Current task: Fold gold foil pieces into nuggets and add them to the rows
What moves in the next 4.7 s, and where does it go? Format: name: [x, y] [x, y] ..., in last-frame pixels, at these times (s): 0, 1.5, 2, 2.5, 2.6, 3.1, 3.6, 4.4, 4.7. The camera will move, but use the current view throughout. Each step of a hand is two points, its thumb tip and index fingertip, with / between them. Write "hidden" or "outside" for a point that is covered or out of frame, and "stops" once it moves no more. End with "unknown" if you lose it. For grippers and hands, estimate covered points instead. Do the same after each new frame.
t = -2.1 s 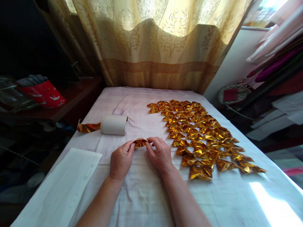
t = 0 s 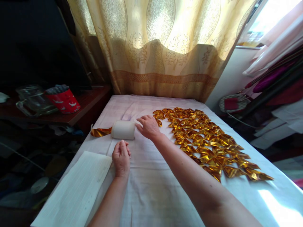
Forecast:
gold foil sheet with white backing: hidden [123, 130] [125, 130] [138, 134] [142, 140] [155, 154] [158, 172] [156, 169] [157, 172]
left hand: [124, 140]/[127, 146] [122, 139]/[126, 145] [123, 139]/[127, 145] [121, 141]/[120, 139] [129, 143]/[127, 137] [147, 150]/[146, 144] [150, 171]/[147, 178] [154, 164]/[150, 160] [155, 164]/[151, 160]
right hand: [136, 124]/[137, 121] [129, 131]/[132, 119] [130, 132]/[129, 128] [146, 137]/[144, 133] [152, 143]/[149, 138] [172, 166]/[161, 152] [173, 182]/[167, 182] [164, 162]/[161, 162] [164, 162]/[161, 165]

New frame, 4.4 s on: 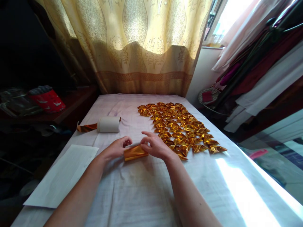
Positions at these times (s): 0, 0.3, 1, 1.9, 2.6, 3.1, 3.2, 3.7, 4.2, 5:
left hand: [134, 149]/[131, 147] [132, 146]/[131, 146] [132, 149]/[129, 147] [131, 148]/[128, 148] [131, 146]/[127, 149] [129, 147]/[130, 144] [130, 147]/[131, 147] [131, 148]/[131, 149] [131, 149]/[131, 148] [133, 156]/[131, 148]
right hand: [142, 146]/[140, 147] [142, 147]/[140, 149] [142, 144]/[140, 143] [146, 147]/[143, 148] [146, 147]/[143, 148] [145, 146]/[143, 146] [145, 145]/[143, 144] [138, 148]/[132, 151] [142, 159]/[135, 157] [139, 169]/[137, 161]

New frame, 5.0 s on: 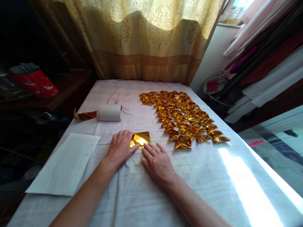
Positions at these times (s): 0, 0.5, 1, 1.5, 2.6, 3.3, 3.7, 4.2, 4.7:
left hand: [136, 144]/[134, 137] [136, 144]/[134, 137] [141, 144]/[134, 138] [130, 146]/[133, 136] [127, 147]/[133, 139] [133, 154]/[136, 148] [135, 148]/[135, 149] [133, 145]/[130, 148] [131, 144]/[129, 147]
right hand: [142, 157]/[140, 149] [139, 158]/[140, 145] [144, 160]/[146, 146] [145, 160]/[146, 146] [145, 162]/[147, 146] [147, 154]/[145, 147] [148, 147]/[146, 147] [150, 144]/[149, 146] [150, 143]/[150, 145]

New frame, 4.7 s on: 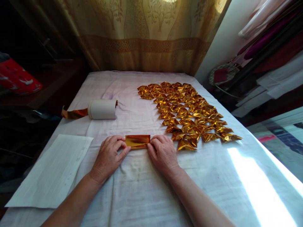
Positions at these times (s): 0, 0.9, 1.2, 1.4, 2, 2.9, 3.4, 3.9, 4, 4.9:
left hand: [128, 146]/[125, 149] [128, 144]/[125, 150] [127, 145]/[125, 149] [127, 145]/[125, 146] [144, 161]/[145, 149] [126, 158]/[130, 148] [128, 158]/[132, 148] stops
right hand: [149, 144]/[150, 146] [150, 144]/[151, 147] [149, 144]/[148, 144] [148, 145]/[146, 146] [149, 146]/[147, 147] [149, 146]/[147, 147] [135, 155]/[135, 145] [131, 161]/[134, 146] [131, 162]/[134, 147] [131, 169]/[133, 149]

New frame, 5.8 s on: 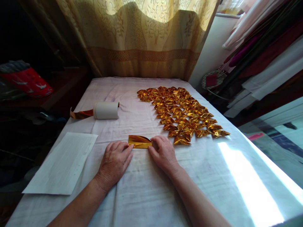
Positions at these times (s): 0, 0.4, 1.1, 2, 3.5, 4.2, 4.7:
left hand: [130, 153]/[134, 146] [130, 152]/[134, 145] [135, 153]/[136, 155] [131, 154]/[134, 149] [140, 158]/[142, 152] [138, 161]/[141, 152] [131, 162]/[136, 153]
right hand: [151, 146]/[150, 141] [153, 147]/[149, 137] [144, 154]/[139, 144] [148, 151]/[144, 148] [150, 146]/[151, 148] [151, 145]/[150, 140] [152, 146]/[150, 141]

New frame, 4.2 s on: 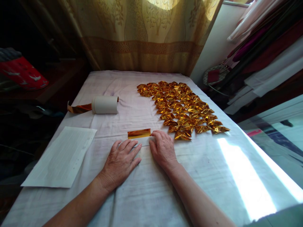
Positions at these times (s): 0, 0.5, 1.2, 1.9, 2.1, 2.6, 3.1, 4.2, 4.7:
gold foil sheet with white backing: [140, 137] [139, 137] [139, 137] [139, 137] [140, 138] [137, 141] [143, 148] [137, 142] [137, 141]
left hand: [138, 156]/[141, 147] [131, 157]/[136, 148] [135, 146]/[134, 147] [132, 146]/[131, 144] [132, 147]/[131, 148] [128, 141]/[122, 128] [136, 151]/[140, 142] [136, 155]/[136, 149] [128, 145]/[132, 140]
right hand: [151, 140]/[150, 135] [152, 141]/[149, 136] [153, 140]/[149, 134] [150, 145]/[150, 134] [151, 145]/[151, 132] [150, 144]/[147, 145] [151, 141]/[151, 145] [147, 151]/[141, 149] [145, 141]/[145, 143]

